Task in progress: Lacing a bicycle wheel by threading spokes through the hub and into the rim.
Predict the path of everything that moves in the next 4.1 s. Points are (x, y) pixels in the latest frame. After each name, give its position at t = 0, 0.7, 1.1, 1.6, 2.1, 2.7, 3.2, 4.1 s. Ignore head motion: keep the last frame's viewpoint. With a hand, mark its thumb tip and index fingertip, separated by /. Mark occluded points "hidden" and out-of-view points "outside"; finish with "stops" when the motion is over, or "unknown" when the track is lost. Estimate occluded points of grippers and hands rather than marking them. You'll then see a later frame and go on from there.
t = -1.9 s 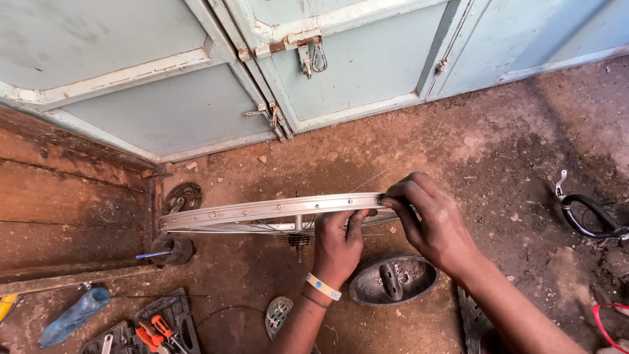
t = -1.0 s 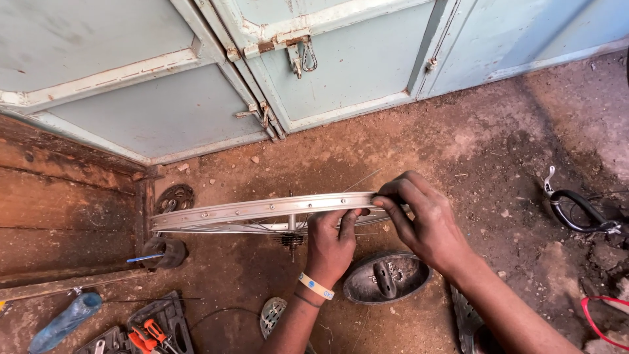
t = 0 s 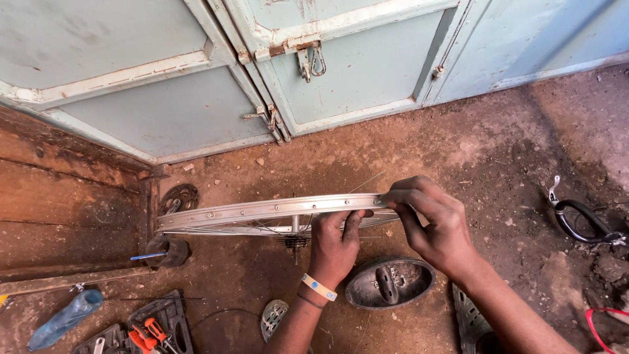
silver spoked bicycle wheel: (293, 216) (273, 225) (275, 243) (267, 241) (273, 216) (271, 209) (279, 209) (276, 205)
left hand: (357, 216)/(369, 211) (347, 210)/(352, 216) (339, 217)/(351, 212) (331, 217)/(344, 215) (317, 217)/(334, 212) (237, 205)/(232, 196) (270, 209)/(271, 209) (350, 233)/(354, 233)
right hand: (388, 200)/(384, 204) (389, 292)/(388, 299) (386, 295)/(383, 288) (396, 220)/(408, 197) (371, 212)/(367, 194) (360, 214)/(354, 198) (369, 212)/(364, 194) (364, 215)/(349, 197)

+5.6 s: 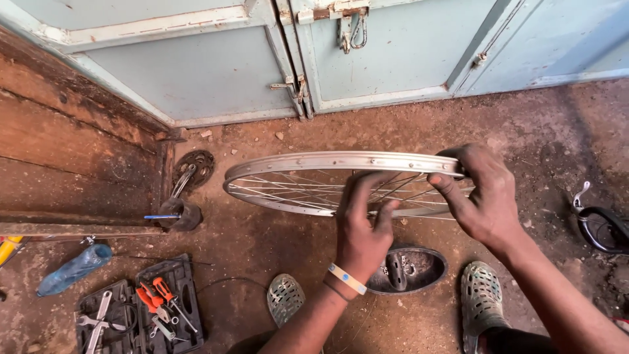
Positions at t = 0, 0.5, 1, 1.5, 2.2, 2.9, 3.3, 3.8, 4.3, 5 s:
silver spoked bicycle wheel: (346, 184) (356, 175) (355, 179) (361, 183) (358, 183) (373, 178) (382, 176) (387, 177) (407, 178) (371, 176)
left hand: (395, 195)/(386, 177) (402, 208)/(405, 181) (390, 211)/(399, 185) (414, 203)/(414, 203) (363, 192)/(363, 194) (340, 181)/(340, 164) (384, 214)/(414, 176) (358, 174)/(350, 159) (339, 188)/(334, 178) (342, 171)/(355, 169)
right hand: (435, 178)/(440, 163) (437, 165)/(441, 156) (443, 168)/(436, 165) (458, 171)/(442, 164) (442, 175)/(448, 170) (433, 179)/(449, 141) (469, 154)/(478, 156) (482, 158)/(492, 163) (454, 158)/(479, 140) (465, 170)/(492, 163)

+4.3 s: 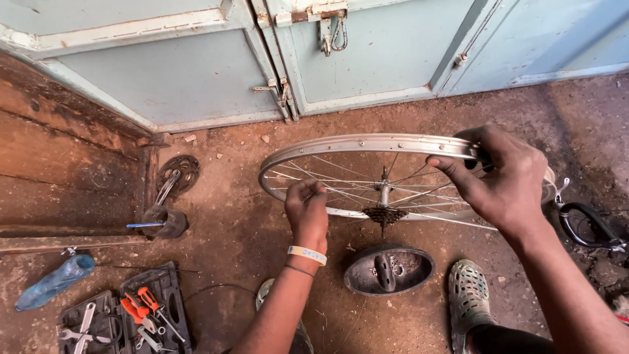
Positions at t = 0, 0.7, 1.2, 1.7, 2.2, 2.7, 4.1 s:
silver spoked bicycle wheel: (388, 182) (352, 181) (358, 180) (358, 182) (365, 182) (368, 186) (380, 175)
left hand: (321, 192)/(317, 182) (323, 176)/(336, 173) (349, 188)/(341, 168) (404, 225)/(381, 190) (356, 208)/(355, 197) (329, 198)/(338, 193) (287, 185)/(287, 178)
right hand: (432, 162)/(456, 143) (443, 173)/(470, 165) (434, 162)/(446, 152) (445, 166)/(457, 167) (460, 171)/(472, 163) (479, 175)/(478, 172) (511, 158)/(492, 157)

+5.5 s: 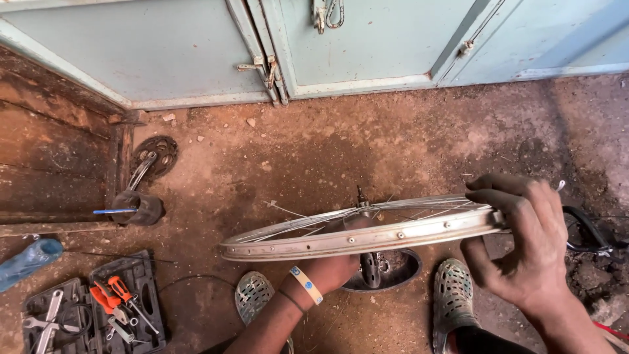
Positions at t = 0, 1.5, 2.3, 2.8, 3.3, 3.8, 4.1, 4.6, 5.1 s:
silver spoked bicycle wheel: (364, 226) (364, 229) (370, 240) (369, 236) (369, 229) (368, 232) (366, 235) (363, 234) (365, 224)
left hand: (347, 239)/(354, 226) (349, 261)/(361, 217) (345, 259)/(362, 233) (305, 269)/(319, 252) (293, 280)/(307, 268) (289, 315)/(314, 300) (297, 287)/(324, 275) (308, 290)/(323, 264) (326, 250)/(338, 238)
right hand: (472, 228)/(476, 198) (483, 229)/(472, 177) (471, 203)/(469, 197) (470, 205)/(472, 196) (473, 200)/(473, 190) (475, 193)/(476, 187) (480, 184)/(482, 183) (476, 185)/(478, 185) (492, 184)/(497, 177)

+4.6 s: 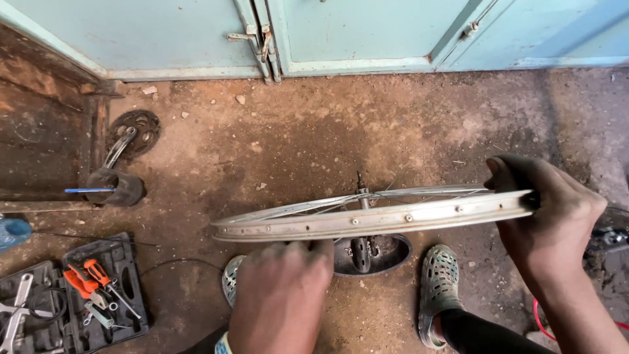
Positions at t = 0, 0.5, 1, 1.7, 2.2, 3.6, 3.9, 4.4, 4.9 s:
silver spoked bicycle wheel: (369, 213) (373, 202) (382, 198) (403, 189) (377, 185) (354, 184) (353, 186) (353, 209) (338, 242)
left hand: (308, 271)/(323, 244) (335, 228)/(348, 215) (366, 221)/(381, 220) (379, 199)/(370, 215) (379, 199)/(393, 166) (353, 207)/(367, 184) (345, 211)/(352, 202) (357, 247)/(372, 230) (371, 268)/(383, 270)
right hand: (492, 163)/(493, 163) (508, 163)/(512, 156) (514, 176)/(508, 155) (455, 197)/(486, 160) (461, 217)/(484, 191) (434, 209)/(444, 185) (436, 207)/(446, 195) (443, 228)/(444, 219) (418, 341)/(384, 263)

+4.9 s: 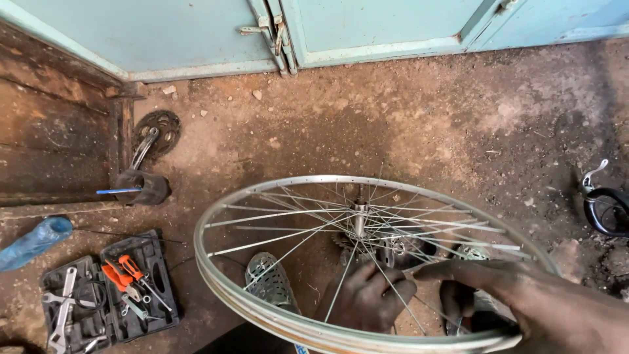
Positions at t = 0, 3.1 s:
silver spoked bicycle wheel: (362, 251) (373, 271)
left hand: (399, 280)/(412, 282) outside/(415, 337)
right hand: outside/(414, 277) (407, 312)/(368, 268)

